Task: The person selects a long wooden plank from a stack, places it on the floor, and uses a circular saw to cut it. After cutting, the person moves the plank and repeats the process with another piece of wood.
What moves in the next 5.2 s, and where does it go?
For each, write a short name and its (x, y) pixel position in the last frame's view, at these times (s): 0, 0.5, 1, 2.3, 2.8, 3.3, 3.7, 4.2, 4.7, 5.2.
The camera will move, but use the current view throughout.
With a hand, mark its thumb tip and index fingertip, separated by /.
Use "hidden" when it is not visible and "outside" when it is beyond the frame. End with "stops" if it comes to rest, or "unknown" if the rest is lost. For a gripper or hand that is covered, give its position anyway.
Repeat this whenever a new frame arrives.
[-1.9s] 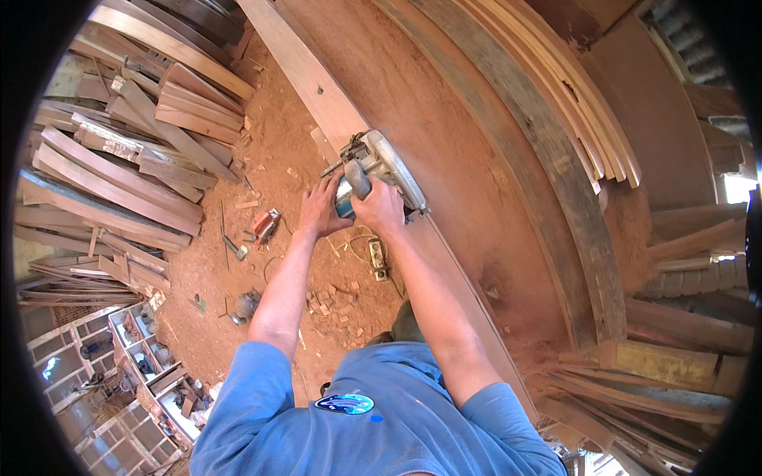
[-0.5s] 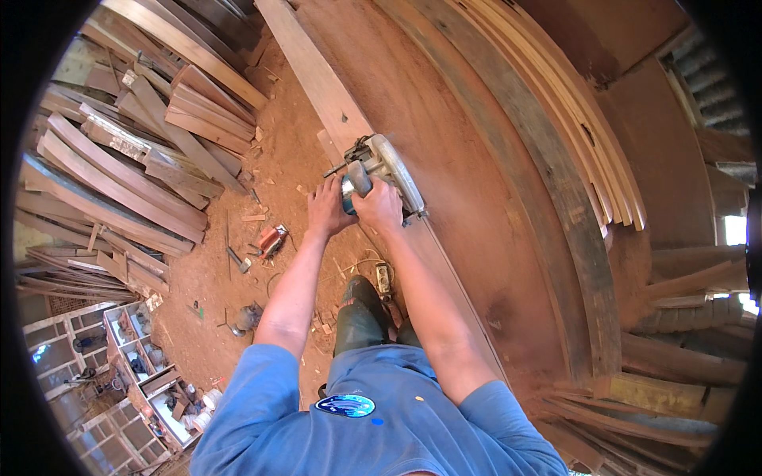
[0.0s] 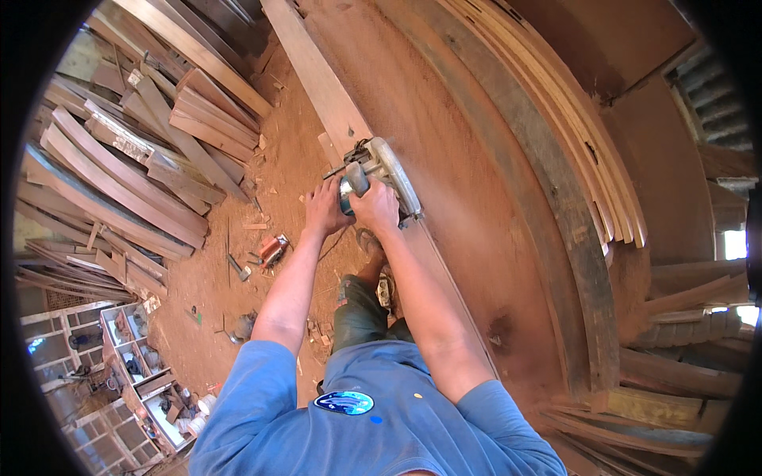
teal and silver circular saw: (374, 178) (365, 164) (358, 151) (339, 117) (333, 107) (328, 98) (327, 94) (322, 87) (318, 80) (316, 73)
left hand: (350, 218)/(340, 173) (346, 204)/(334, 161) (335, 191)/(326, 149) (318, 156)/(312, 118) (312, 146)/(307, 109) (309, 136)/(301, 102) (307, 130)/(300, 97) (303, 123)/(298, 89) (302, 113)/(294, 84) (299, 107)/(294, 78)
right hand: (352, 193)/(365, 185) (344, 178)/(358, 167) (336, 162)/(350, 153) (316, 126)/(330, 119) (310, 114)/(323, 110) (305, 105)/(319, 100) (304, 100)/(318, 94) (303, 94)/(312, 92) (298, 86)/(309, 83) (297, 78)/(307, 75)

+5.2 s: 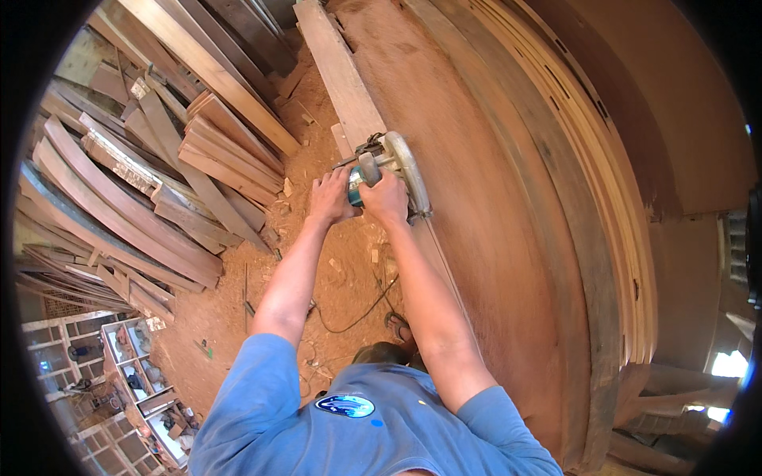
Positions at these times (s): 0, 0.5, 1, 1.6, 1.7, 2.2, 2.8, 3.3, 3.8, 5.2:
teal and silver circular saw: (386, 170) (379, 158) (372, 144) (365, 127) (365, 124) (358, 111) (352, 96) (346, 87) (339, 77) (331, 60)
left hand: (357, 212)/(351, 165) (351, 198)/(346, 153) (346, 185)/(343, 142) (341, 167)/(336, 125) (340, 164)/(335, 123) (333, 150)/(329, 111) (327, 135)/(324, 98) (323, 125)/(320, 88) (318, 111)/(316, 78) (312, 90)/(310, 63)
right hand: (363, 183)/(374, 174) (358, 167)/(370, 159) (352, 152)/(364, 147) (345, 132)/(356, 129) (344, 130)/(356, 127) (336, 116)/(349, 114) (331, 101)/(344, 97) (326, 90)/(338, 87) (321, 78)/(331, 76) (314, 59)/(323, 59)

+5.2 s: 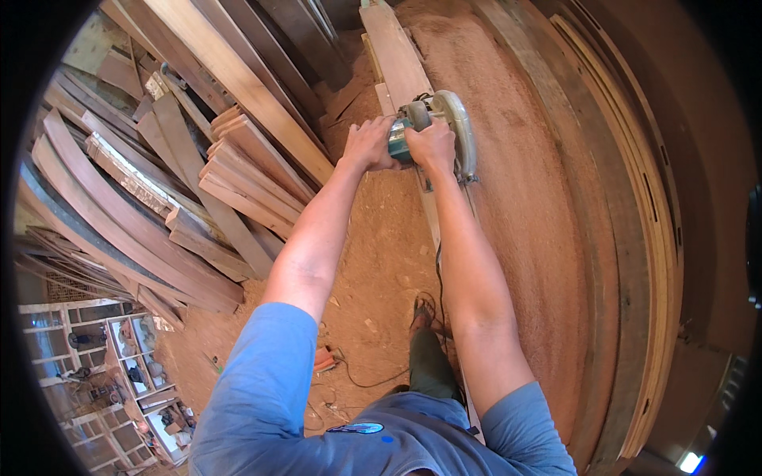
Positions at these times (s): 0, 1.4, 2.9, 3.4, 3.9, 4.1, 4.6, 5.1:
teal and silver circular saw: (431, 131) (420, 92) (412, 62) (408, 53) (404, 45) (403, 41) (400, 35) (395, 29)
left hand: (394, 169)/(394, 119) (384, 132)/(387, 87) (379, 97)/(381, 59) (376, 88)/(380, 51) (372, 78)/(376, 43) (372, 74)/(375, 40) (370, 66)/(372, 34) (368, 59)/(369, 29)
right hand: (410, 130)/(420, 127) (399, 91)/(412, 90) (391, 59)/(405, 59) (389, 51)/(402, 51) (385, 41)/(398, 41) (385, 38)/(397, 38) (381, 30)/(392, 32) (377, 23)/(392, 24)

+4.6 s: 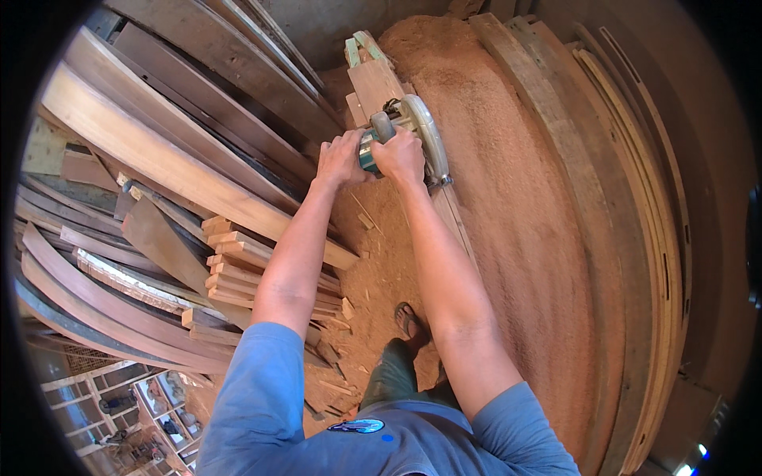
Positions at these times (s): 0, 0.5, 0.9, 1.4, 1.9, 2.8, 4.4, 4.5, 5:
teal and silver circular saw: (400, 136) (392, 124) (391, 114) (387, 104) (382, 95) (374, 76) (354, 49) (352, 49) (348, 62)
left hand: (368, 179)/(364, 132) (364, 167)/(357, 120) (361, 157)/(358, 110) (358, 147)/(356, 103) (355, 135)/(354, 92) (348, 115)/(346, 78) (327, 85)/(324, 55) (325, 83)/(322, 54) (324, 96)/(312, 58)
right hand: (377, 141)/(390, 135) (369, 127)/(387, 118) (368, 120)/(384, 113) (365, 109)/(379, 104) (360, 98)/(373, 94) (351, 79)/(364, 77) (326, 48)/(340, 45) (326, 47)/(337, 44) (323, 87)/(338, 67)

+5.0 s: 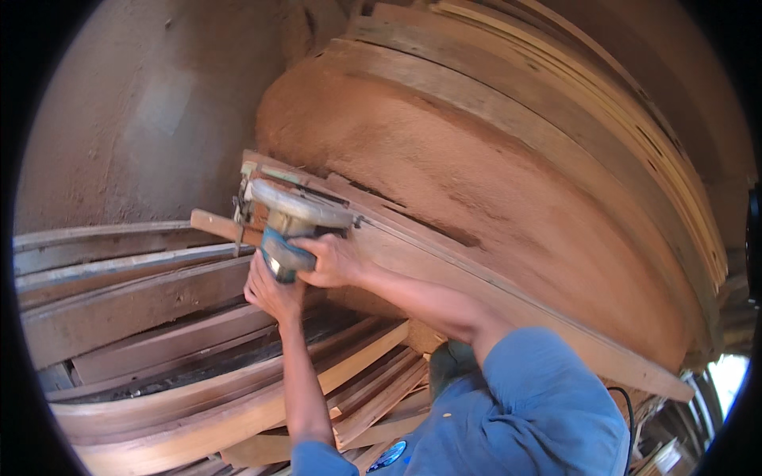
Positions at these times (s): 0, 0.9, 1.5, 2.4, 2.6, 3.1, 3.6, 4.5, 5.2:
teal and silver circular saw: (289, 226) outside outside (495, 458) (508, 453) (555, 457) (574, 442) (582, 411) (582, 411)
left hand: (296, 267)/(256, 250) (422, 347)/(418, 335) (559, 367)/(555, 352) (635, 393)/(642, 383) (644, 397)/(652, 388) (657, 376)/(670, 365) (656, 381)/(671, 372) (655, 382)/(670, 377) (588, 421)/(587, 407)
right hand: (301, 273)/(290, 242) outside outside (486, 456)/(472, 457) (500, 452)/(484, 456) (548, 452)/(545, 457) (568, 431)/(575, 432) (579, 393)/(579, 390) (585, 446)/(586, 445)

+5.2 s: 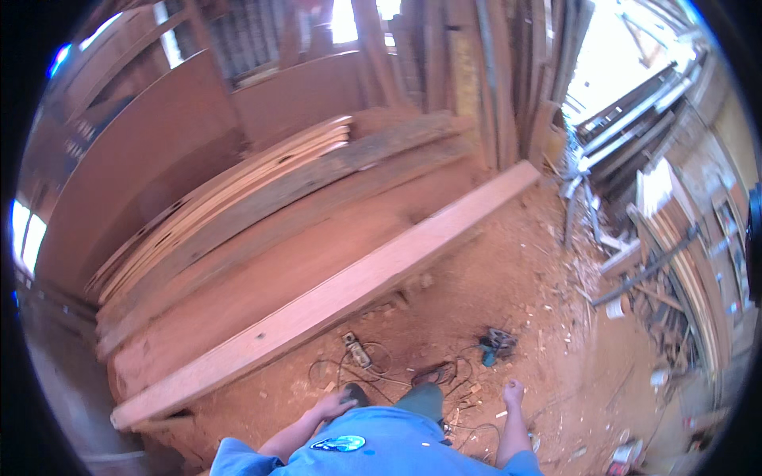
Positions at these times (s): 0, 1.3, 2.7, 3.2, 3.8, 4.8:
long pinkish wooden plank: (351, 289) (281, 342) (265, 335) (252, 342) (234, 349) (240, 356)
left hand: (356, 403)/(352, 390) (235, 409)/(206, 382) (213, 373)/(206, 342) (225, 386)/(199, 369) (256, 450)/(262, 457) (212, 358)/(225, 364)
right hand: (504, 383)/(508, 379) (280, 365)/(253, 333) (280, 338)/(269, 312) (284, 333)/(270, 310) (283, 313)/(272, 299) (284, 344)/(268, 319)

